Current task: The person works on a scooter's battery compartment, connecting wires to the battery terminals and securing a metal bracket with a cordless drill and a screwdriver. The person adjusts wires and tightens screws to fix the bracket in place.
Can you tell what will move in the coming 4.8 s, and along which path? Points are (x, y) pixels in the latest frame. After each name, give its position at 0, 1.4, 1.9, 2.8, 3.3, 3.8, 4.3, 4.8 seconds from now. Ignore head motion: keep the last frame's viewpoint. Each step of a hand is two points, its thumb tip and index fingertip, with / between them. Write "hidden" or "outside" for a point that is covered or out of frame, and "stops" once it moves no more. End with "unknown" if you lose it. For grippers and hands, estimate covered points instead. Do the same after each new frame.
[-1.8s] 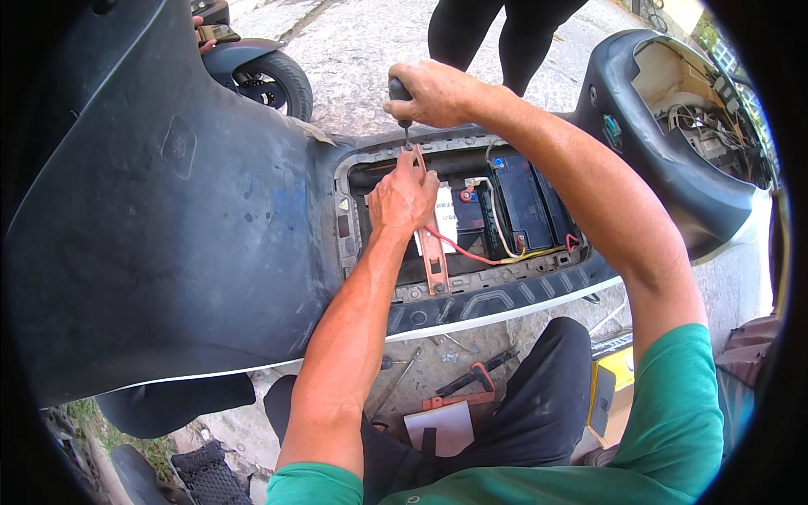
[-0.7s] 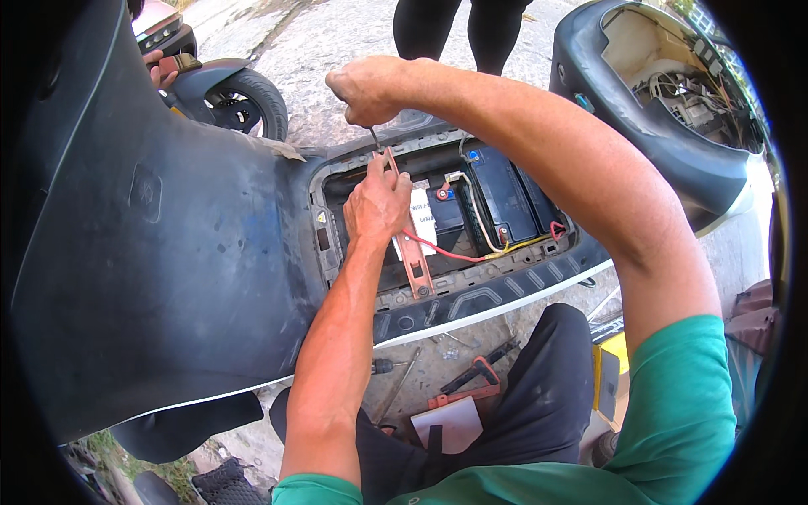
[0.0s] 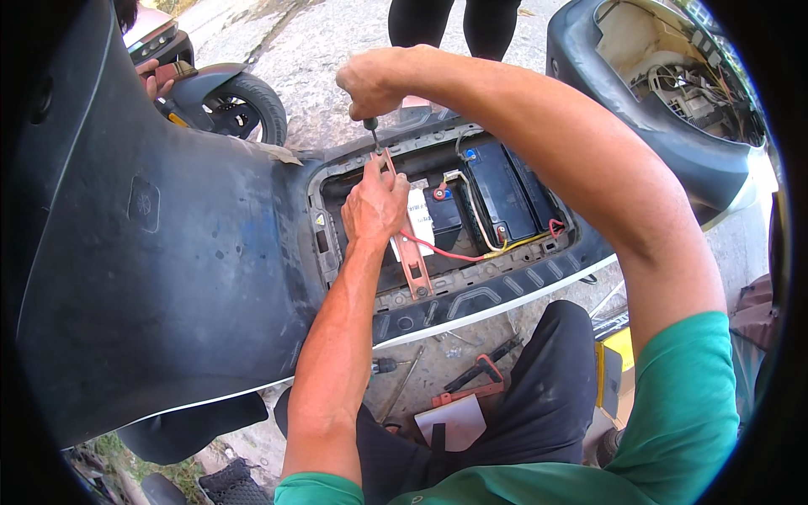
left hand: (401, 178)/(381, 162) (399, 178)/(367, 157) stops
right hand: (358, 113)/(371, 99) (370, 119)/(371, 101) (356, 119)/(358, 98) (345, 112)/(344, 82) (337, 108)/(351, 101) (341, 111)/(345, 91) stops

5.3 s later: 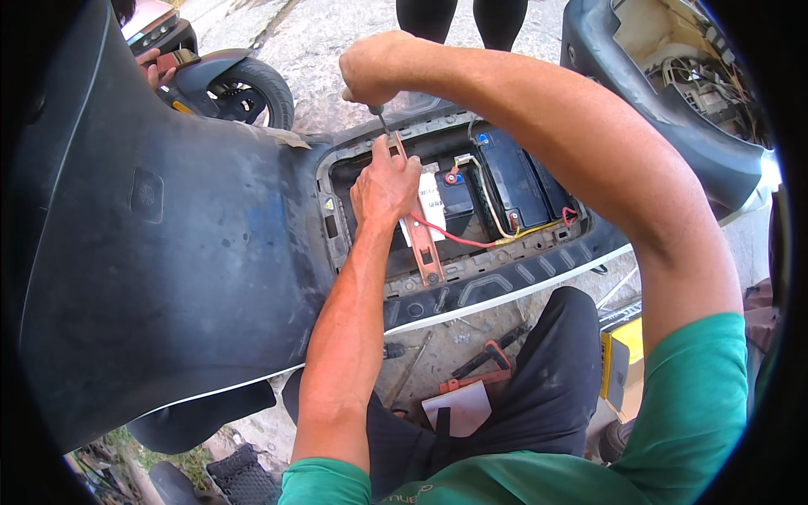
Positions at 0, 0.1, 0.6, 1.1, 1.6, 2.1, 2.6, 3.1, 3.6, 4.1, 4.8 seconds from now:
black-handled screwdriver: (376, 110) (376, 111) (378, 110) (374, 80) (404, 165) (427, 239) (444, 295) (541, 214) (541, 198) (535, 203) (525, 211)
left hand: (414, 161)/(381, 140) (416, 161)/(382, 140) (419, 162)/(385, 141) (411, 161)/(382, 144) (419, 157)/(391, 140) (417, 155)/(396, 141) (414, 168)/(401, 162) (415, 171)/(404, 162) (415, 173)/(405, 163) (416, 171)/(404, 162) (412, 158)/(389, 138)
right hand: (354, 96)/(369, 84) (355, 97)/(372, 86) (353, 94)/(368, 79) (364, 98)/(383, 81) (434, 277)/(446, 261) (438, 268)/(440, 264) (432, 263)/(447, 254) (439, 265)/(447, 255) (436, 264)/(441, 251) (443, 265)/(451, 255) (441, 267)/(445, 249)

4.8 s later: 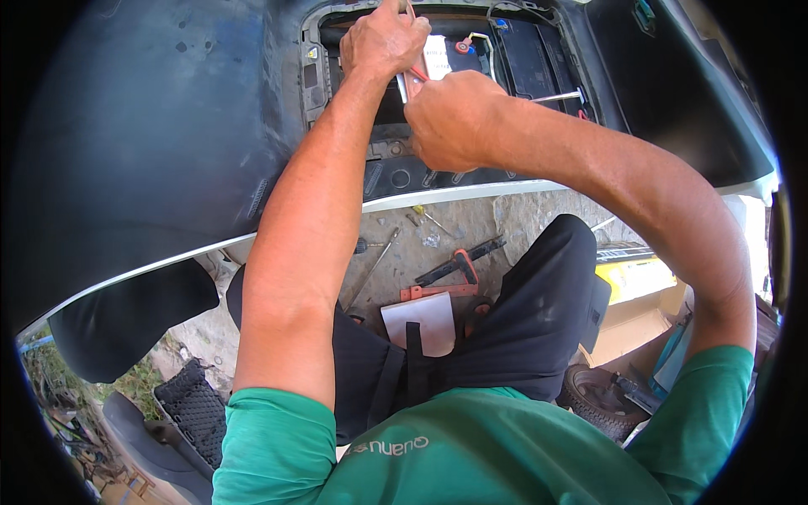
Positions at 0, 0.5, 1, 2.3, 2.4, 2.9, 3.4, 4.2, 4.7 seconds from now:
black-handled screwdriver: (545, 98) (539, 107) (538, 106) (465, 227) (444, 260) (429, 265) (474, 262) hidden hidden
short metal bolt: hidden hidden hidden (432, 242) (423, 276) hidden hidden hidden (378, 248)
small silver screw: hidden hidden hidden hidden hidden hidden hidden (395, 246) (377, 252)
left hand: (420, 26)/(396, 7) (422, 25)/(405, 19) (421, 25)/(402, 17) (428, 25)/(407, 13) (431, 26)/(408, 12) (446, 82)/(441, 65) (342, 224)/(330, 206) (396, 252)/(389, 241) (381, 258)/(376, 254)
right hand: (439, 137)/(444, 122) (432, 143)/(445, 131) (438, 139)/(437, 100) (458, 245)/(456, 232) (441, 276)/(441, 266) (433, 272)/(430, 262) (426, 279)/(422, 268) (402, 285)/(400, 278) (385, 246)/(379, 248)

